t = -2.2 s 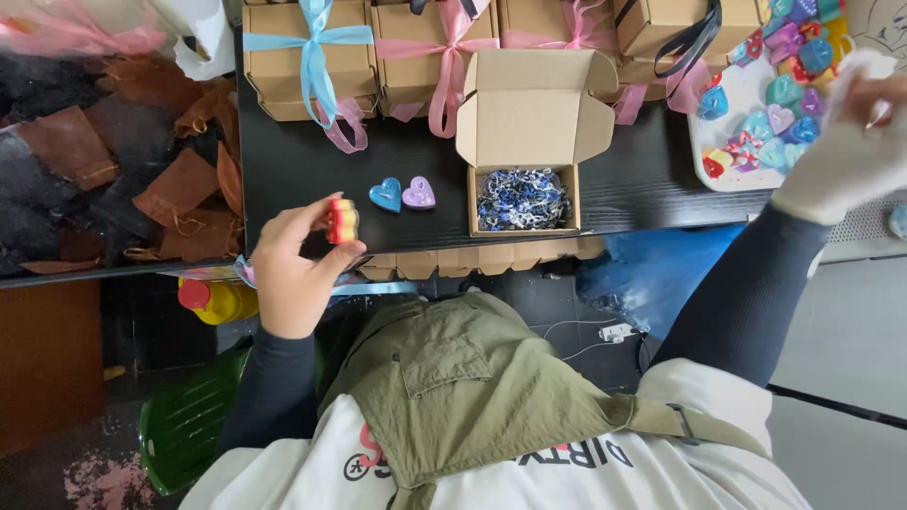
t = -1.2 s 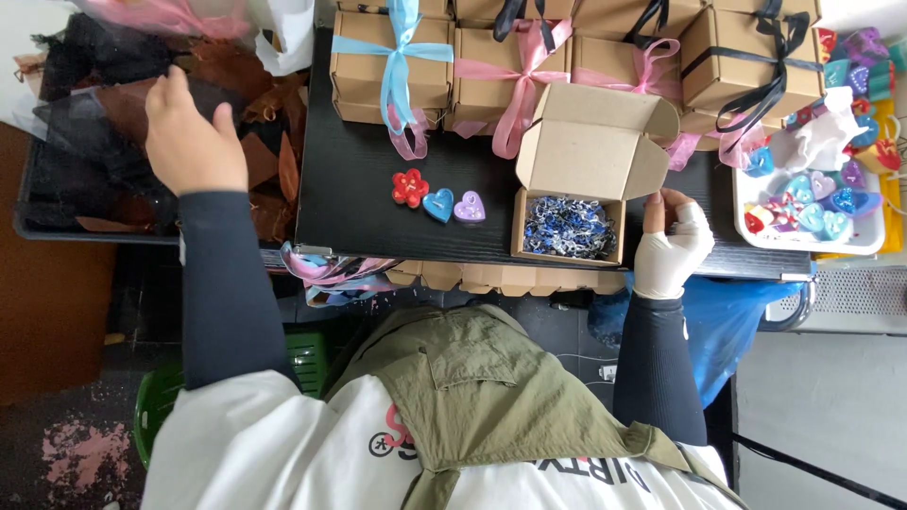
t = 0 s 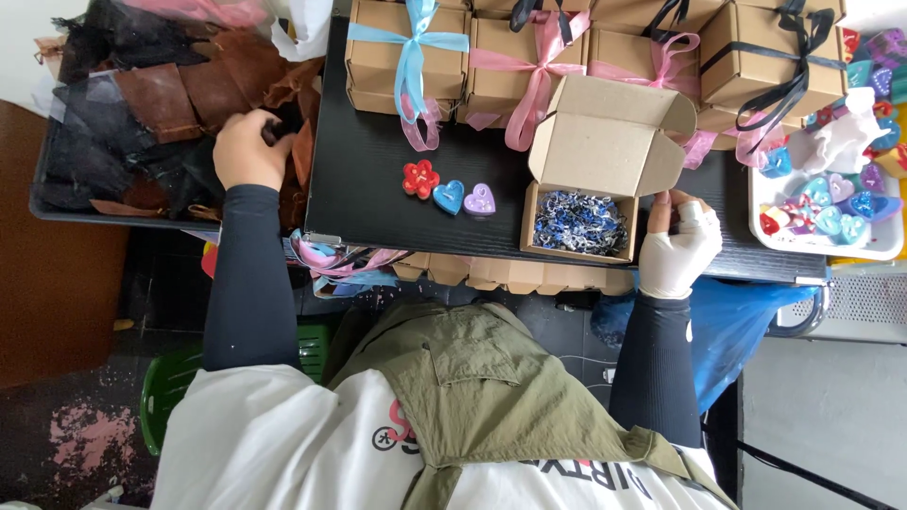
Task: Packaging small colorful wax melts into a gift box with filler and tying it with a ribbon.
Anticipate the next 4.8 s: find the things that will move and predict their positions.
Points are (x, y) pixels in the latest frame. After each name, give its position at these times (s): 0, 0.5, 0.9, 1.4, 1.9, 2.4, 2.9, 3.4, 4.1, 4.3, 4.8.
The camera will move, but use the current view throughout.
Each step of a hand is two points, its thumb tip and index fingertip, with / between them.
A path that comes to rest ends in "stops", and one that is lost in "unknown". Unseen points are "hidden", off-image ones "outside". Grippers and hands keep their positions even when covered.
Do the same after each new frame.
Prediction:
black organza drawstring pouch: (279, 127) (211, 71) (242, 97) (268, 128) (309, 118) (474, 271) (491, 272) (481, 308) (396, 264) (374, 254) (368, 238)
left hand: (294, 136)/(273, 122) (206, 84)/(194, 52) (193, 93)/(210, 92) (281, 130)/(261, 117) (267, 130)/(278, 134) (454, 258)/(483, 256) (473, 286)/(457, 270) (421, 237)/(422, 226) (432, 297)/(425, 264) (408, 272)/(392, 239) (398, 251)/(382, 222)
right hand: (664, 193)/(664, 194) (660, 195)/(662, 197) (661, 192)/(663, 196) (658, 191)/(660, 195) (684, 214)/(673, 219) (477, 287)/(503, 252) (508, 287)/(536, 271) (518, 309)/(529, 290) (420, 217)/(418, 189) (401, 211)/(399, 156) (409, 195)/(406, 140)

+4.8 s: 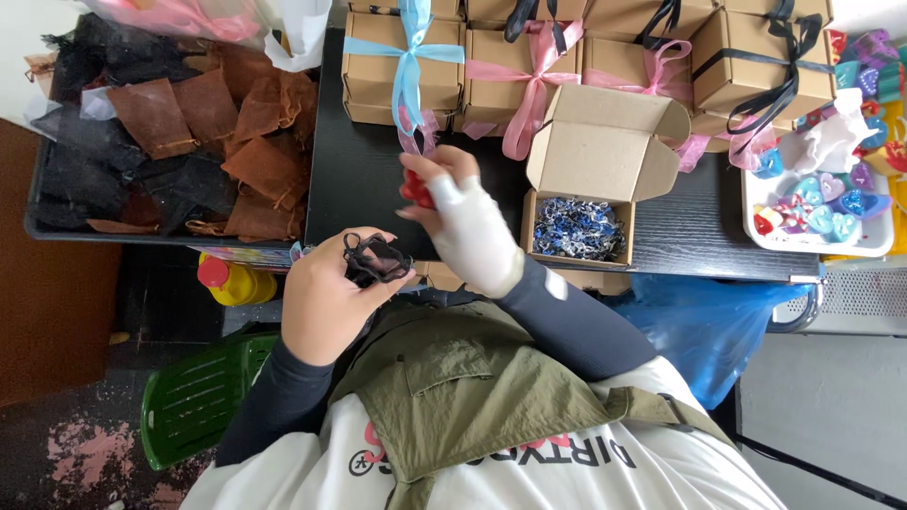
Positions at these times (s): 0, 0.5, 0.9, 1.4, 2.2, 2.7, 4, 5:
red flower-shaped wax melt: (417, 188) (512, 273) (572, 278) (624, 300) (631, 300) (621, 317) (587, 327) (582, 273)
black organza drawstring pouch: (376, 261) (463, 273) (528, 287) (583, 303) (641, 323) (636, 336) (594, 327) (590, 264)
left hand: (407, 273)/(389, 244) (473, 293)/(469, 259) (535, 325)/(524, 278) (582, 318)/(576, 298) (609, 316)/(619, 309) (588, 312)/(603, 298) (538, 245)/(565, 255) (558, 302)/(537, 243)
right hand: (414, 213)/(411, 160) (505, 322)/(503, 248) (569, 324)/(579, 247) (627, 333)/(601, 275) (650, 344)/(651, 305) (647, 343)/(664, 312) (672, 363)/(688, 366) (574, 282)/(573, 237)

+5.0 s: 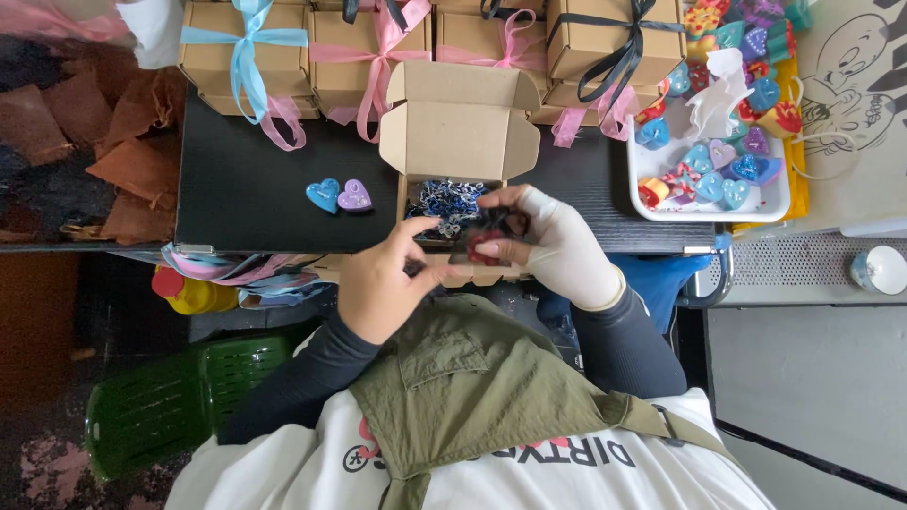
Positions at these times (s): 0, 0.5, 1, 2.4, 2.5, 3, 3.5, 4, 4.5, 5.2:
red flower-shaped wax melt: (485, 248) (428, 221) (420, 227) (421, 208) stops
blue heart-shaped wax melt: (323, 194) (323, 194) (323, 194) (462, 241) (479, 246) (464, 335) (487, 291) (491, 285) (500, 291) (470, 284)
black organza drawstring pouch: (489, 238) (429, 211) (418, 213) (421, 205) stops
black organza drawstring pouch: hidden hidden hidden (407, 253) (417, 262) (437, 280) (438, 313) (446, 280) (443, 284) (459, 283)
left hand: (464, 279)/(440, 222) (413, 251)/(410, 242) (416, 253)/(409, 240) (460, 283)/(441, 180) (450, 261)/(405, 152) (428, 229)/(465, 194) (443, 259)/(456, 255) (439, 298)/(439, 253) (451, 311)/(456, 272) (469, 313)/(460, 278)
right hand: (484, 258)/(479, 213) (429, 210)/(426, 175) (419, 220)/(422, 190) (478, 275)/(454, 210) (495, 279)/(479, 222) (489, 362)/(454, 311) (510, 329)/(482, 274) (492, 317)/(495, 253) (497, 332)/(499, 266) (487, 303)/(458, 249)

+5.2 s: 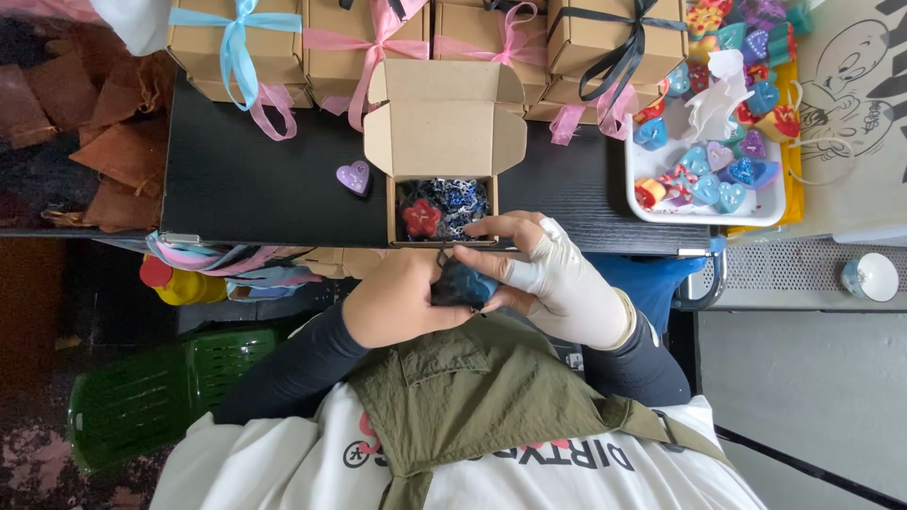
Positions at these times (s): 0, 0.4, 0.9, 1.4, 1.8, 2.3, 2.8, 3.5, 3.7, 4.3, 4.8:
blue heart-shaped wax melt: (471, 286) (449, 270) (451, 308) (448, 310) (436, 300) (481, 223) (470, 166) (463, 189) (479, 179) stops
purple heart-shaped wax melt: (353, 177) (353, 177) (353, 177) (353, 177) (353, 177) (353, 177) (353, 177) (353, 177) (353, 177) (370, 167) (437, 231)
black organza drawstring pouch: (459, 285) (446, 274) (455, 304) (451, 307) (437, 301) (490, 223) (470, 156) (467, 177) (477, 168) stops
left hand: (468, 315)/(460, 280) (485, 301)/(465, 268) (469, 279)/(462, 279) (426, 250)/(478, 238) (406, 225)/(454, 237) (441, 217)/(436, 201) (441, 237)/(430, 229) (437, 235)/(424, 226) (431, 234)/(409, 197) (392, 198)/(378, 159) (456, 281)/(457, 216)
right hand: (487, 305)/(459, 251) (469, 310)/(477, 270) (486, 314)/(501, 298) (517, 306)/(533, 289) (518, 285)/(520, 269) (497, 227)/(506, 214) (489, 183)/(516, 185) (484, 207)/(515, 197) (476, 230)/(521, 185) (479, 245)/(511, 223) (467, 260)/(440, 194)

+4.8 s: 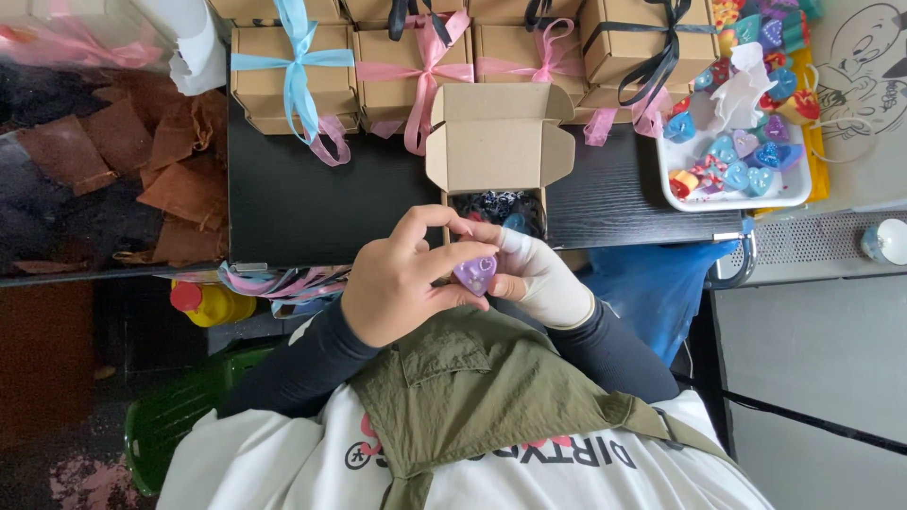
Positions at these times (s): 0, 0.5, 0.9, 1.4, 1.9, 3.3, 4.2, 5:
purple heart-shaped wax melt: (475, 273) (478, 321) (468, 311) (464, 309) (488, 288) (477, 293) (463, 296) (414, 268)
black organza drawstring pouch: hidden (414, 248) (420, 244) (411, 234) (478, 233) (456, 288) (465, 290) (422, 267)
left hand: (484, 307)/(485, 248) (353, 202)/(419, 169) (417, 222)/(426, 174) (346, 244)/(349, 156) (308, 204)/(296, 166) (461, 306)/(486, 225) (453, 289)/(474, 206) (408, 207)/(427, 205)
right hand: (494, 287)/(463, 222) (477, 354)/(457, 303) (468, 351)/(448, 297) (458, 345)/(447, 294) (476, 309)/(475, 268) (467, 334)/(472, 270) (485, 280)/(507, 267) (488, 311)/(514, 293)

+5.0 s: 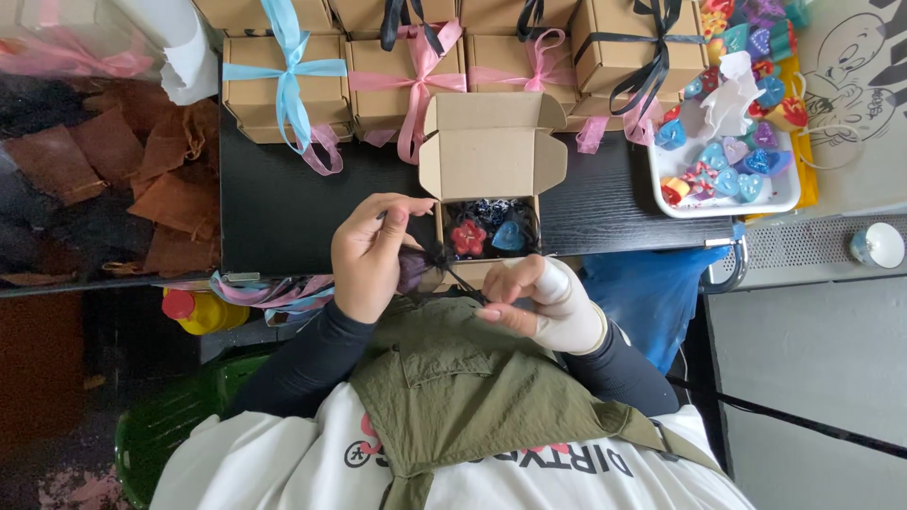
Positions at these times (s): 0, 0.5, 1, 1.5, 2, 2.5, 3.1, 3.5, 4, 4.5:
purple heart-shaped wax melt: (411, 269) (468, 279) (523, 201) (502, 218) (498, 224) stops
black organza drawstring pouch: (419, 268) (472, 272) (532, 195) (503, 211) (498, 220) (497, 224) (498, 224) (507, 223) stops
left hand: (405, 208)/(425, 206) (473, 229)/(482, 206) (481, 254)/(467, 249) (460, 265)/(475, 262) (458, 268)/(467, 268) (479, 258)/(474, 223) (476, 253)/(470, 214) (480, 271)/(460, 224) (497, 283)/(495, 270) (508, 268)/(519, 253)
right hand: (486, 312)/(511, 294) (462, 320)/(468, 252) (545, 190)/(555, 170) (494, 219)/(493, 189) (491, 219)/(499, 198) (497, 243)/(503, 211) (500, 254)/(517, 216) (511, 302)/(561, 259) (505, 264)/(509, 254) (521, 273)/(533, 255)

